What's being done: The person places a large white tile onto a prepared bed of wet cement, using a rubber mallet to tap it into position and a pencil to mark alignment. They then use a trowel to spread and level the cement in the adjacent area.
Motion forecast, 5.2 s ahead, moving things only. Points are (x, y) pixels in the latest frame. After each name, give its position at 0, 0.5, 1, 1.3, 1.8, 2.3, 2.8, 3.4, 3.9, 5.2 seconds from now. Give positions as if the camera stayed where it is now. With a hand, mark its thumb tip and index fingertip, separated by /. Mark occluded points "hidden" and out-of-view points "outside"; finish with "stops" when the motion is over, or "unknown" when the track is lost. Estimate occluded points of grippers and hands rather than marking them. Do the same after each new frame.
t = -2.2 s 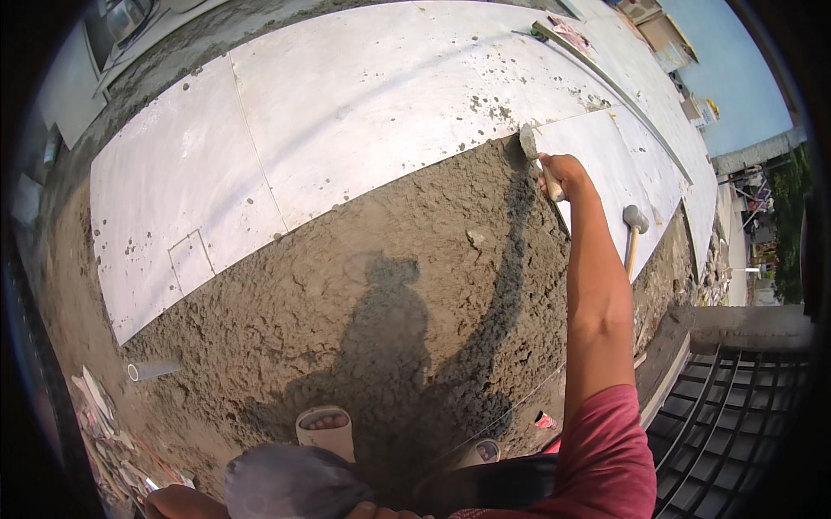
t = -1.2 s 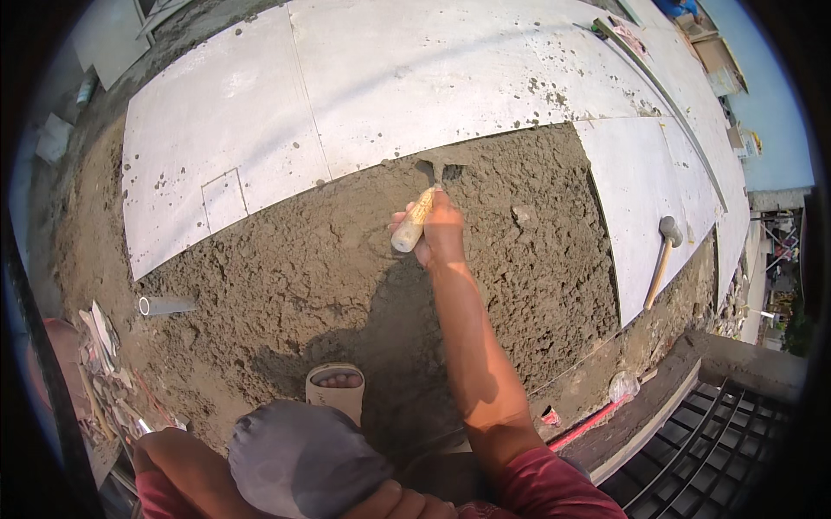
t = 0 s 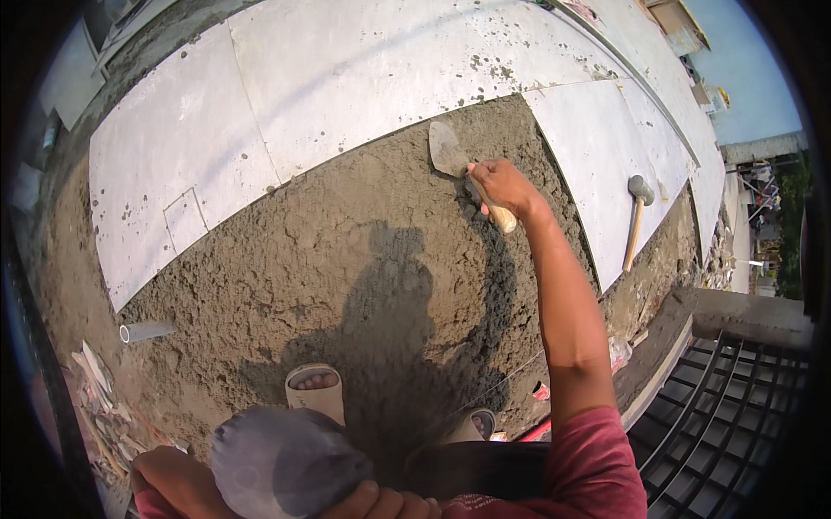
steel trowel with wooden handle: (467, 173) (531, 233) (429, 348) (370, 336) (481, 319) (578, 177) (524, 169) (568, 218) (541, 171) (567, 247)
left hand: outside/(419, 502) outside/(413, 509) outside outside outside/(435, 512) outside/(429, 500) outside/(445, 488) outside/(446, 491) outside/(453, 500) outside/(426, 506)
right hand: (473, 167)/(479, 186) (542, 243)/(554, 248) (446, 369)/(453, 353) (359, 341)/(366, 328) (480, 326)/(474, 329) (564, 204)/(572, 200) (524, 175)/(520, 182) (567, 235)/(570, 238) (553, 187)/(557, 189) (578, 262)/(579, 270)

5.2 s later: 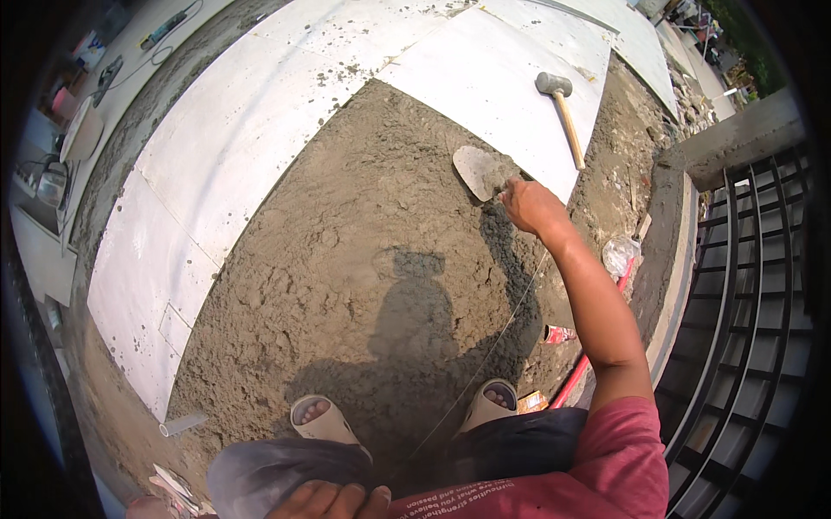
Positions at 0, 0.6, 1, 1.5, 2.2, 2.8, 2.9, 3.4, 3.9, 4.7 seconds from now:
steel trowel with wooden handle: (495, 183) (529, 215) (490, 228) (455, 307) (354, 356) (423, 260) (411, 285) (354, 327) (459, 307) (574, 236)
left hand: outside/(371, 496) outside/(363, 504) outside/(362, 511) outside/(350, 511) outside outside/(316, 514) outside/(301, 510) outside/(362, 518) outside/(389, 498) outside/(407, 486)
right hand: (513, 191)/(522, 198) (538, 225)/(551, 227) (509, 238)/(517, 230) (491, 314)/(495, 296) (356, 366)/(358, 351) (462, 294)/(462, 276) (443, 309)/(446, 292) (349, 340)/(361, 330) (461, 313)/(451, 306) (578, 253)/(583, 253)

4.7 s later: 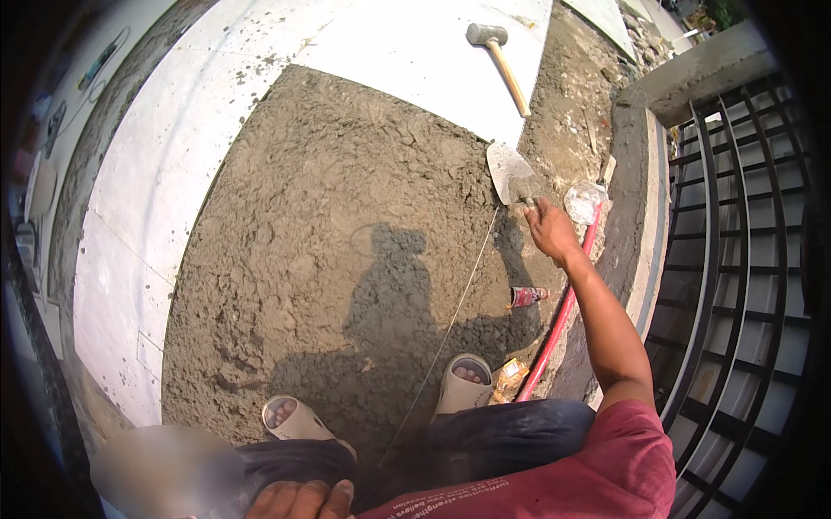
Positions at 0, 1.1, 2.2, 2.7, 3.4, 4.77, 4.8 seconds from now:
steel trowel with wooden handle: (521, 188) (419, 239) (282, 344) (432, 281) (537, 202) (331, 361) (337, 355)
left hand: outside/(342, 489) outside/(332, 513) outside outside/(334, 504) outside/(341, 493) outside/(283, 518) outside/(292, 513)
right hand: (528, 206)/(535, 205) (452, 252)/(454, 230) (281, 355)/(288, 343) (442, 294)/(438, 287) (518, 236)/(524, 226) (332, 367)/(338, 351) (335, 364)/(341, 348)

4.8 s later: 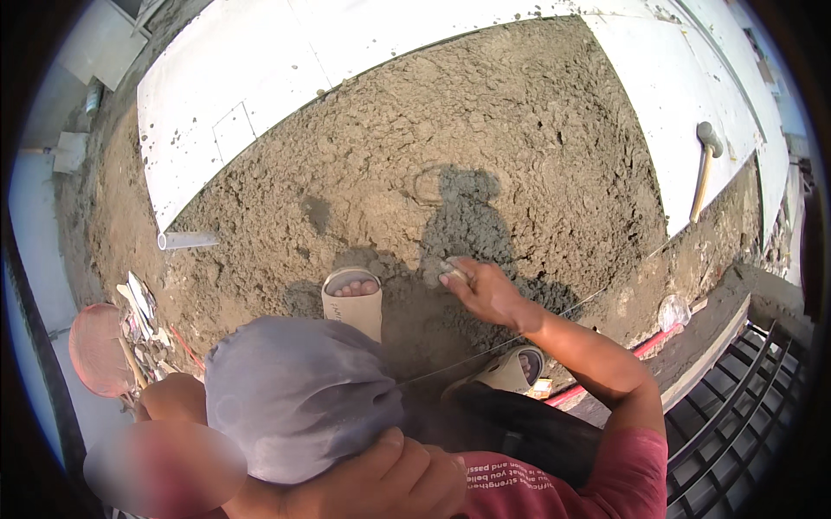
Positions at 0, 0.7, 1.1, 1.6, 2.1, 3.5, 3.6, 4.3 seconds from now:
steel trowel with wooden handle: (448, 270) (655, 269) (580, 322) (616, 275) (649, 256) (636, 204) (637, 208) (624, 253)
left hand: (425, 479)/(439, 459) (434, 479)/(464, 435) (451, 471)/(474, 426) (452, 462)/(476, 419) (445, 461)/(471, 424) (424, 465)/(447, 427) stops
right hand: (445, 279)/(451, 265) (655, 295)/(649, 294) (590, 335)/(576, 349) (626, 292)/(620, 301) (651, 264)/(644, 278) (641, 216)/(644, 224) (640, 221)/(644, 230) (634, 274)/(627, 288)

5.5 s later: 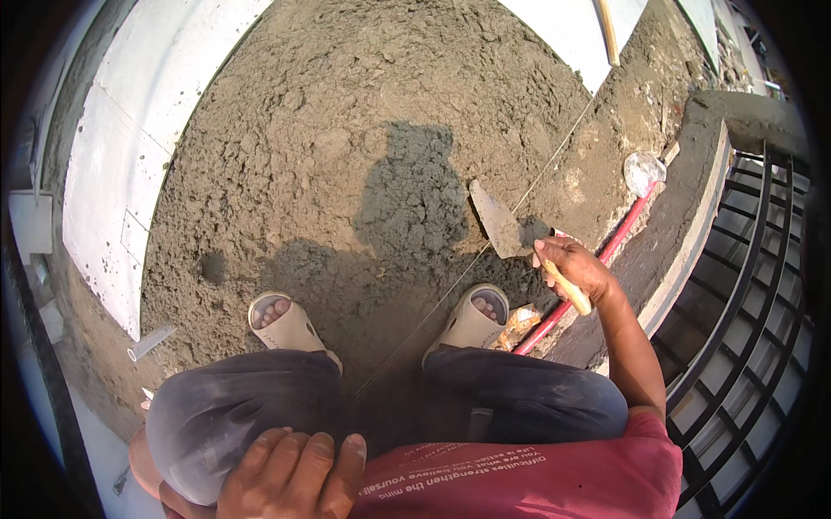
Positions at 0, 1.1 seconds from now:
steel trowel with wooden handle: (519, 239) (318, 184)
left hand: (340, 480)/(348, 442) (258, 485)/(255, 502)
right hand: (532, 244)/(536, 269) (356, 191)/(371, 170)

